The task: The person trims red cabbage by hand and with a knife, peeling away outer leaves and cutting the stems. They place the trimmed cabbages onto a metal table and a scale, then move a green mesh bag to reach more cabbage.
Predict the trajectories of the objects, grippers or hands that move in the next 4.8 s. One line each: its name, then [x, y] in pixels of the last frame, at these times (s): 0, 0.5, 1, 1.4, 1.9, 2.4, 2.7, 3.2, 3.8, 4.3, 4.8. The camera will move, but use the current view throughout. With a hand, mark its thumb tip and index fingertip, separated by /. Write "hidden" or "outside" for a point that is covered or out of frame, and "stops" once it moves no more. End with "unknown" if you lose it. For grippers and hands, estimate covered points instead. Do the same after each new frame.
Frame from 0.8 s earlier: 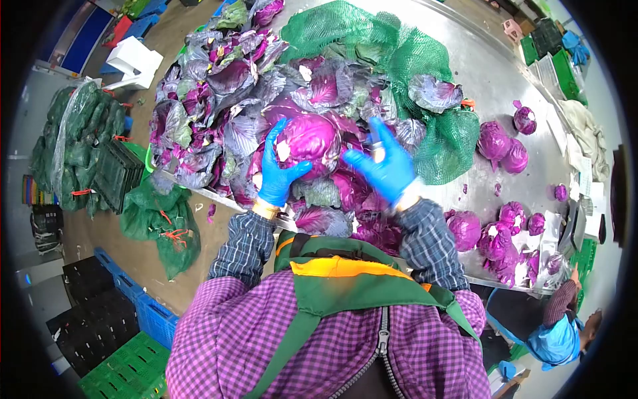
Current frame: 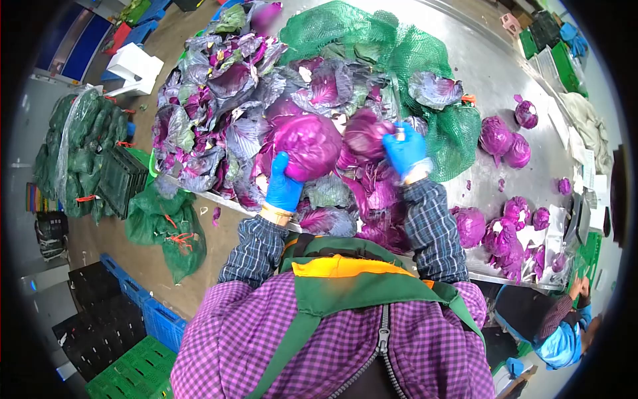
red cabbage head: [307, 147] [309, 142] [326, 153] [327, 156] [327, 159] [325, 157] [325, 159] [316, 152] [308, 149] [311, 143] [303, 143]
knife with pale handle: [398, 120] [355, 131] [331, 148] [398, 122] [325, 153] [394, 146] [373, 125] [351, 130] [394, 122] [343, 121] [396, 127]
torn purple cabbage leaf: hidden hidden hidden hidden hidden [415, 109] [391, 109] stops
large purple cabbage leaf: hidden hidden hidden hidden hidden hidden hidden hidden [361, 148] [408, 173] [408, 173]
left hand: [278, 154]/[290, 136] [280, 142]/[302, 132] [295, 139]/[328, 143] unknown
right hand: [382, 134]/[388, 129] [337, 165]/[342, 145] [347, 171]/[348, 137] [385, 133]/[382, 127] [347, 173]/[351, 153] [375, 146]/[377, 141] [355, 146]/[362, 152] [338, 166]/[354, 134] [383, 149]/[389, 139] [336, 155]/[348, 133] [375, 147]/[379, 133]

